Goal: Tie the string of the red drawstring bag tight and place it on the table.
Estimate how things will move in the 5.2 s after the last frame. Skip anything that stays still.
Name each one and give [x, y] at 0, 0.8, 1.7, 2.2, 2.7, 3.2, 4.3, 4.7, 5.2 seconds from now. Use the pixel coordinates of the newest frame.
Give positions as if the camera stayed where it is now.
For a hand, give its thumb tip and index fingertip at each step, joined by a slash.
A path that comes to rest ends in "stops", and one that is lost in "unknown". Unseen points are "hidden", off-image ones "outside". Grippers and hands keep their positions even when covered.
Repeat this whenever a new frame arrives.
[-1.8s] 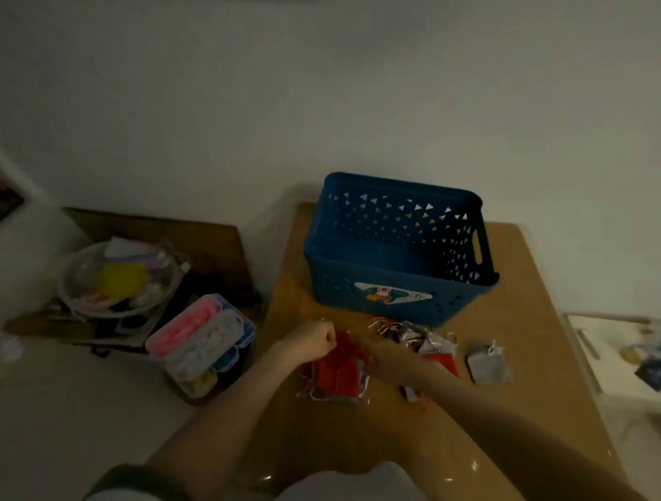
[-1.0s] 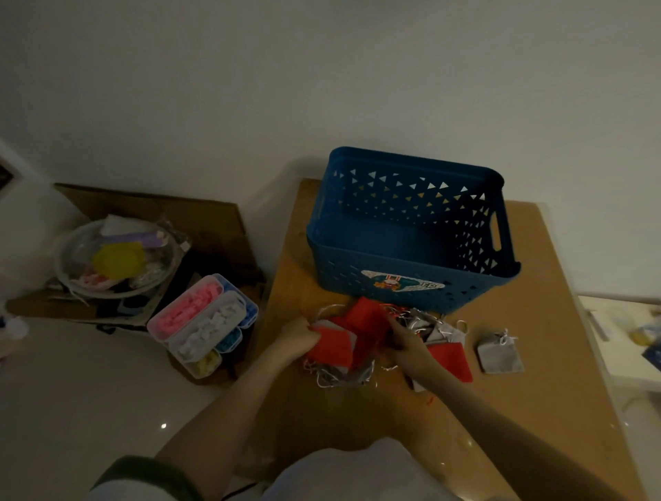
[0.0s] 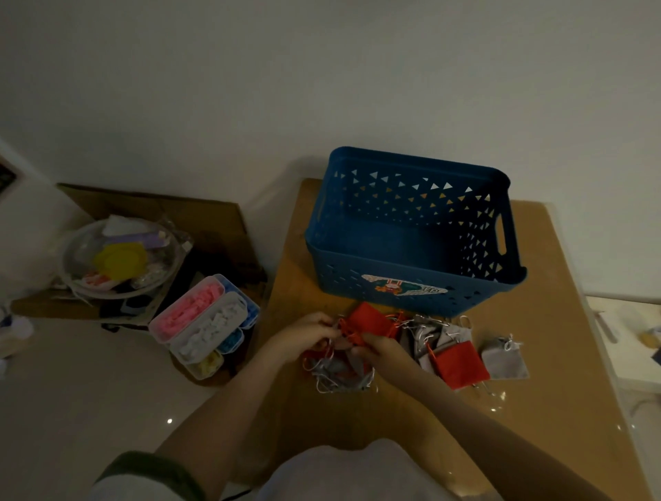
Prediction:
red drawstring bag: [349, 333] [384, 317] [371, 295] [375, 304] [397, 301] [396, 311] [395, 296] [400, 292] [376, 287]
left hand: [343, 333]/[340, 328] [350, 285]/[344, 301] [338, 262]/[347, 254] [373, 257]/[381, 261] [395, 253]/[398, 271] [381, 250]/[390, 264] [394, 256]/[385, 260] [376, 243]/[371, 256] [372, 250]/[370, 260]
right hand: [354, 347]/[349, 350] [396, 281]/[381, 289] [431, 271]/[423, 287] [398, 256]/[391, 267] [386, 234]/[384, 234] [380, 285]/[378, 251] [395, 268]/[390, 269] [430, 249]/[430, 255] [439, 254]/[428, 249]

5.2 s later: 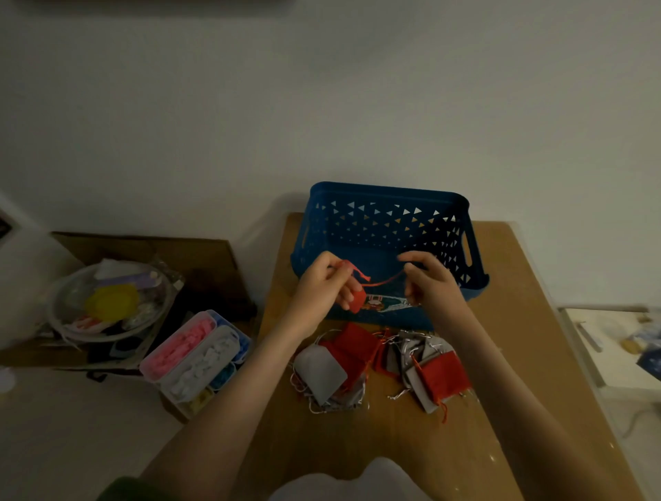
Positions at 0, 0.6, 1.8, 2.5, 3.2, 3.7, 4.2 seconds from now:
red drawstring bag: [355, 299] [350, 320] [367, 293] [357, 308] [374, 294] [380, 295] [371, 312]
left hand: [349, 264]/[348, 274] [346, 240]/[348, 245] [371, 267]/[361, 271] [360, 266]/[357, 274] [360, 263]/[368, 267] [359, 260]/[374, 261] [363, 271]/[372, 274]
right hand: [408, 265]/[399, 261] [362, 296]/[363, 304] [393, 274]/[379, 272] [405, 272]/[399, 283] [387, 257]/[378, 267] [387, 257]/[377, 258] [382, 282]/[375, 288]

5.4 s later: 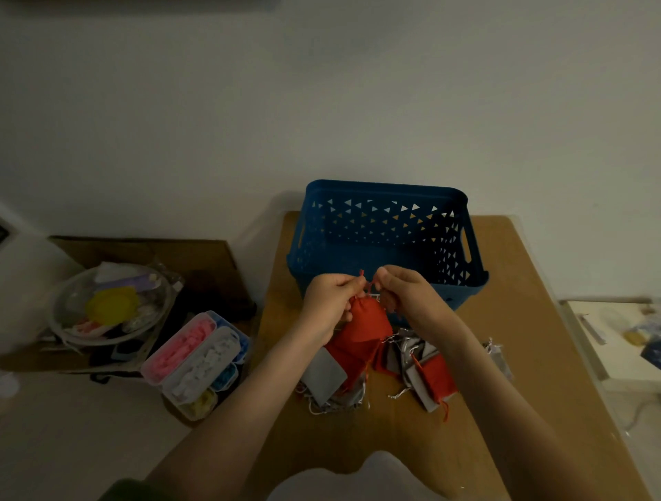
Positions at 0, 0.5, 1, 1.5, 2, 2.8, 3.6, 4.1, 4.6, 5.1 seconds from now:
red drawstring bag: [368, 319] [366, 317] [374, 319] [365, 314] [366, 295] [381, 325] [371, 314] [370, 316] [365, 305] [371, 303]
left hand: [362, 277]/[369, 288] [366, 278]/[374, 298] [364, 271]/[371, 298] [366, 272]/[378, 282] [362, 261]/[374, 265] [368, 278]/[381, 288] [362, 283]/[363, 284] [360, 285]/[355, 287] [358, 265]/[363, 262] [362, 265]/[361, 249]
right hand: [376, 267]/[376, 290] [371, 279]/[366, 274] [376, 277]/[374, 280] [370, 277]/[369, 293] [365, 270]/[367, 285] [367, 284]/[364, 301] [365, 281]/[362, 292] [362, 283]/[362, 294] [372, 255]/[362, 271] [366, 269]/[361, 280]

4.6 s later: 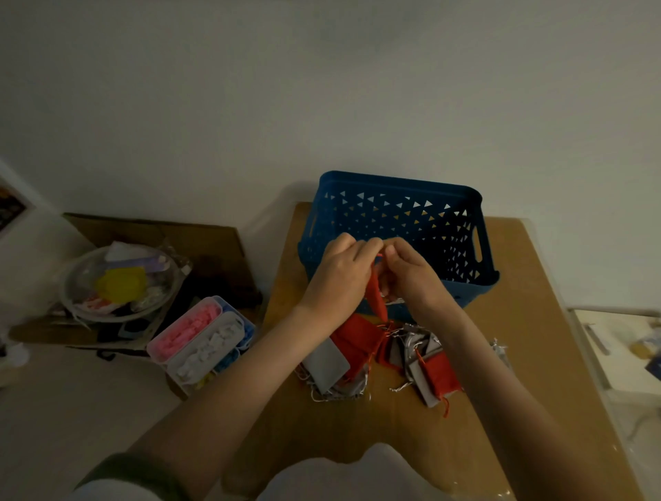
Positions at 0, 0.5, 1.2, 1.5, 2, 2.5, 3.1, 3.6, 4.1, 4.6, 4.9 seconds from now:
red drawstring bag: [375, 295] [383, 294] [381, 283] [381, 281] [384, 283] [373, 299] [381, 295] [369, 271] [375, 288] [311, 327] [310, 337]
left hand: [371, 255]/[376, 252] [375, 255]/[375, 239] [374, 249]/[373, 239] [376, 251]/[377, 248] [373, 250]/[372, 245] [372, 261]/[370, 263] [371, 257]/[366, 257] [360, 236]/[353, 242] [359, 272]/[355, 277] [329, 316]/[321, 314] [326, 336]/[318, 327]
right hand: [385, 247]/[374, 261] [378, 260]/[373, 271] [380, 250]/[370, 262] [377, 255]/[376, 258] [400, 236]/[375, 245] [379, 266]/[367, 260] [383, 257]/[379, 266] [391, 251]/[390, 258] [391, 272]/[386, 277] [353, 327]/[343, 312] [351, 357]/[340, 327]

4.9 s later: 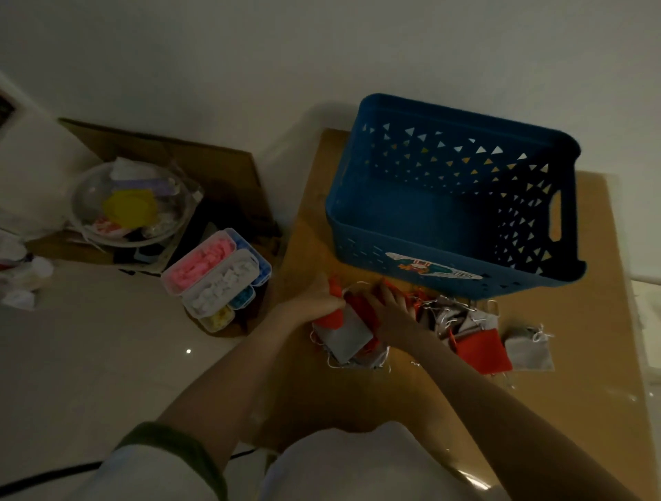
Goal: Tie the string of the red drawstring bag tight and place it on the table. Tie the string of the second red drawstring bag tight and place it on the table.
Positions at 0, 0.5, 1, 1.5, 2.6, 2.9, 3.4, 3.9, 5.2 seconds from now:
red drawstring bag: [330, 307] [341, 313] hidden hidden [341, 370] stops
red drawstring bag: [384, 292] [410, 315] [388, 298] [397, 325] [431, 285] [443, 282] [461, 293] [437, 280] [437, 320]
left hand: [348, 303]/[340, 291] [346, 307]/[345, 294] [364, 273]/[375, 318] [399, 306]/[403, 286] [421, 248]/[422, 268] [425, 235]/[431, 255] [441, 241]/[439, 273] [418, 230]/[421, 254] [411, 251]/[411, 257]
right hand: [372, 324]/[364, 290] [412, 309]/[411, 302] [391, 298]/[389, 292] [401, 282]/[388, 290] [441, 261]/[445, 265] [422, 264]/[427, 266] [439, 234]/[434, 245] [420, 250]/[425, 239] [420, 252]/[404, 258]

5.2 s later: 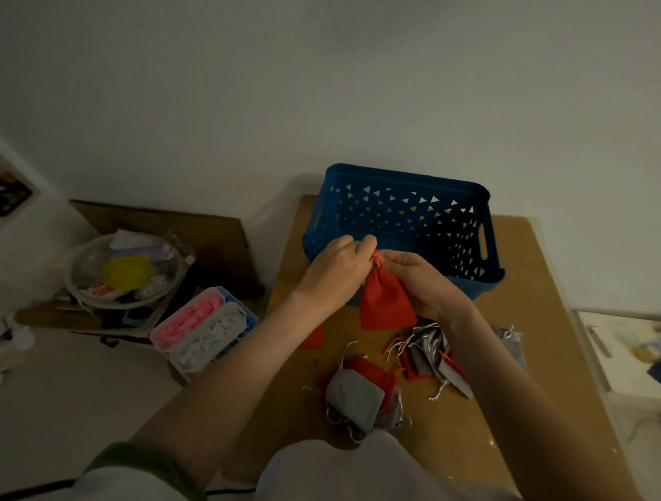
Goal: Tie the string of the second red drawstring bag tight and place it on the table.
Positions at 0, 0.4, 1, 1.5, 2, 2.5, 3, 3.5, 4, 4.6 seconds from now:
red drawstring bag: [384, 300] [378, 286] [364, 280] [370, 280] [358, 293] [359, 285] [376, 290] [394, 293] [377, 282] [365, 290]
left hand: [366, 261]/[365, 263] [356, 245]/[354, 254] [349, 240]/[351, 242] [373, 232]/[375, 240] [372, 235]/[371, 234] [372, 235]/[375, 234] [368, 239]/[371, 249] [387, 252]/[383, 262] [371, 236]/[384, 244] [370, 240]/[380, 246]
right hand: [374, 262]/[361, 266] [387, 251]/[385, 257] [400, 259]/[393, 259] [379, 248]/[363, 245] [368, 254]/[364, 260] [375, 253]/[374, 252] [375, 245]/[372, 245] [378, 235]/[373, 235] [374, 264]/[361, 261] [378, 252]/[381, 274]

